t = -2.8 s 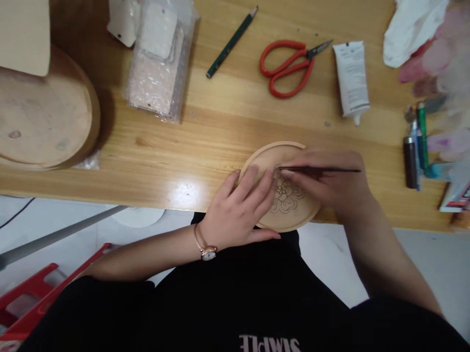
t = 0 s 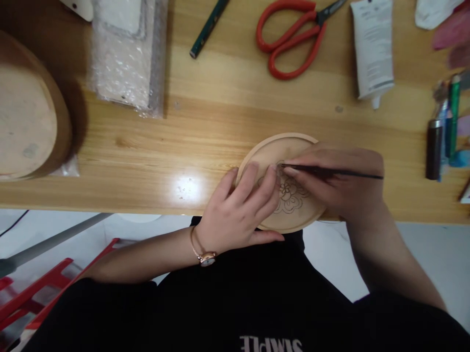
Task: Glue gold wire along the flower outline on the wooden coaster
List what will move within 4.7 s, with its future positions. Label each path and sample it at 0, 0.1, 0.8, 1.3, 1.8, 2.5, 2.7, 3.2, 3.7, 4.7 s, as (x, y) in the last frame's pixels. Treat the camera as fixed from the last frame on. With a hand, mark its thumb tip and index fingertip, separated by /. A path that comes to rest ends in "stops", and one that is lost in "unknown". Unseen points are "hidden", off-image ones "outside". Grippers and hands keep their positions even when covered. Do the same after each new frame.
black tweezers: (331, 171) (332, 171) (334, 172) (337, 167) (334, 167) (331, 176) (359, 180) (405, 199) (407, 220) (323, 195)
round wooden coaster with flower outline: (285, 184) (284, 184) (285, 184) (285, 183) (285, 183) (284, 184) (283, 185) (288, 188) (294, 189) (290, 184)
left hand: (291, 240)/(279, 182) (290, 240)/(279, 182) (290, 239)/(279, 182) (290, 240)/(280, 182) (291, 239)/(279, 182) (290, 240)/(279, 181) (291, 242)/(278, 182) (293, 249)/(280, 181) (298, 242)/(291, 201) (281, 236)/(277, 188)
right hand: (287, 172)/(284, 171) (286, 172)/(284, 171) (288, 174)/(286, 171) (290, 170)/(289, 169) (288, 169)/(286, 170) (289, 170)/(286, 172) (304, 171)/(304, 168) (352, 176)/(357, 171) (348, 194)/(354, 188) (288, 185)/(284, 182)

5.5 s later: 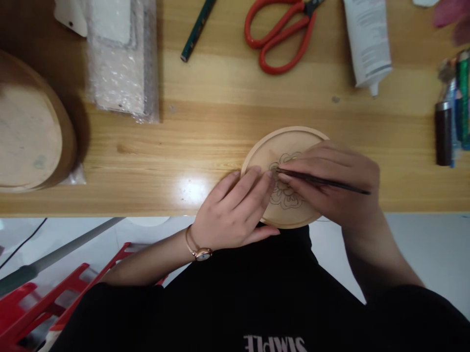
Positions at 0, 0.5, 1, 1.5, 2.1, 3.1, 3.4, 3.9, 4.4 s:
black tweezers: (323, 182) (324, 176) (324, 175) (321, 179) (323, 180) (319, 169) (318, 159) (320, 152) (310, 150)
right hand: (283, 176)/(284, 175) (282, 173)/(284, 173) (280, 171)/(280, 173) (279, 173)/(280, 172) (280, 173)/(282, 173) (283, 174)/(280, 178) (285, 172)/(278, 172) (290, 168)/(279, 170) (283, 164)/(265, 172)

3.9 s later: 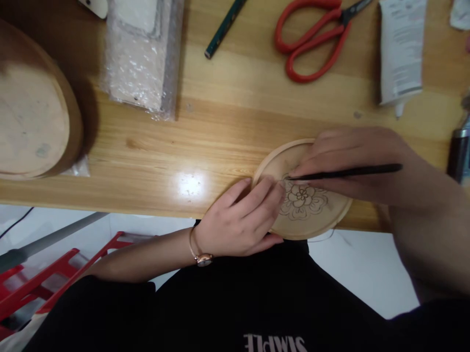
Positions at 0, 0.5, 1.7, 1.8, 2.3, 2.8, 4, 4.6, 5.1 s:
black tweezers: (345, 173) (336, 171) (337, 168) (338, 167) (446, 216) (374, 229) (334, 210) stops
round wooden coaster with flower outline: (303, 189) (303, 188) (304, 189) (304, 189) (310, 199) (309, 205) (308, 193) stops
left hand: (288, 241)/(284, 196) (289, 241)/(284, 195) (289, 242)/(283, 196) (289, 241)/(283, 195) (289, 243)/(295, 199) (285, 232)/(292, 197) (287, 241)/(284, 197) stops
right hand: (310, 184)/(296, 185) (305, 181)/(282, 185) (309, 180)/(294, 186) (312, 181)/(297, 187) (362, 189)/(374, 182) (333, 212)/(336, 206) (294, 201)/(289, 196) stops

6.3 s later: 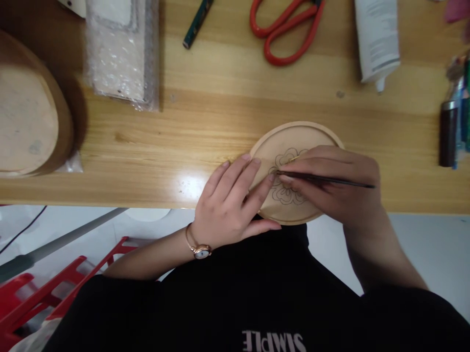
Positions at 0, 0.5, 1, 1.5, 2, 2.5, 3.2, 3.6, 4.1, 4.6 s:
black tweezers: (326, 180) (324, 180) (322, 183) (326, 181) (324, 180) (327, 183) (326, 183) (324, 186) (320, 191) (340, 216)
round wooden coaster with flower outline: (296, 173) (296, 173) (296, 173) (296, 172) (297, 172) (297, 173) (296, 173) (297, 173) (296, 174) (300, 184)
left hand: (284, 230)/(273, 177) (282, 226)/(273, 177) (282, 225)/(272, 177) (281, 223)/(273, 177) (281, 222)/(272, 177) (280, 222)/(272, 177) (280, 221)/(273, 176) (280, 220)/(272, 177) (279, 221)/(273, 177) (272, 216)/(270, 178)
right hand: (284, 178)/(280, 178) (283, 177)/(281, 177) (281, 178)/(279, 177) (281, 180)/(281, 176) (279, 178)/(280, 175) (283, 178)/(281, 175) (283, 178)/(280, 175) (281, 178)/(283, 175) (285, 180)/(283, 178) (302, 195)/(309, 192)

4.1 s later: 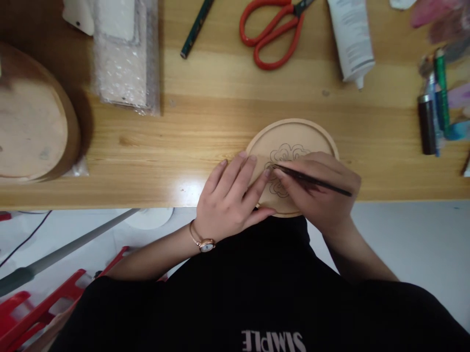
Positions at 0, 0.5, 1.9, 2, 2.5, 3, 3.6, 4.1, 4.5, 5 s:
black tweezers: (313, 180) (333, 201) (307, 186) (307, 185) (308, 185) (311, 186) (310, 185) (309, 187) (308, 188) (306, 189)
left hand: (278, 213)/(269, 171) (271, 208)/(266, 171) (273, 213)/(266, 179) (273, 213)/(266, 179) (273, 212)/(266, 178) (273, 212)/(266, 178) (274, 213)/(267, 179) (273, 211)/(266, 178) (268, 210)/(265, 181) (273, 208)/(265, 175)
right hand: (280, 172)/(278, 170) (298, 186)/(303, 181) (273, 178)/(273, 175) (273, 178)/(273, 176) (273, 176)/(273, 177) (273, 179)/(272, 177) (274, 176)/(274, 176) stops

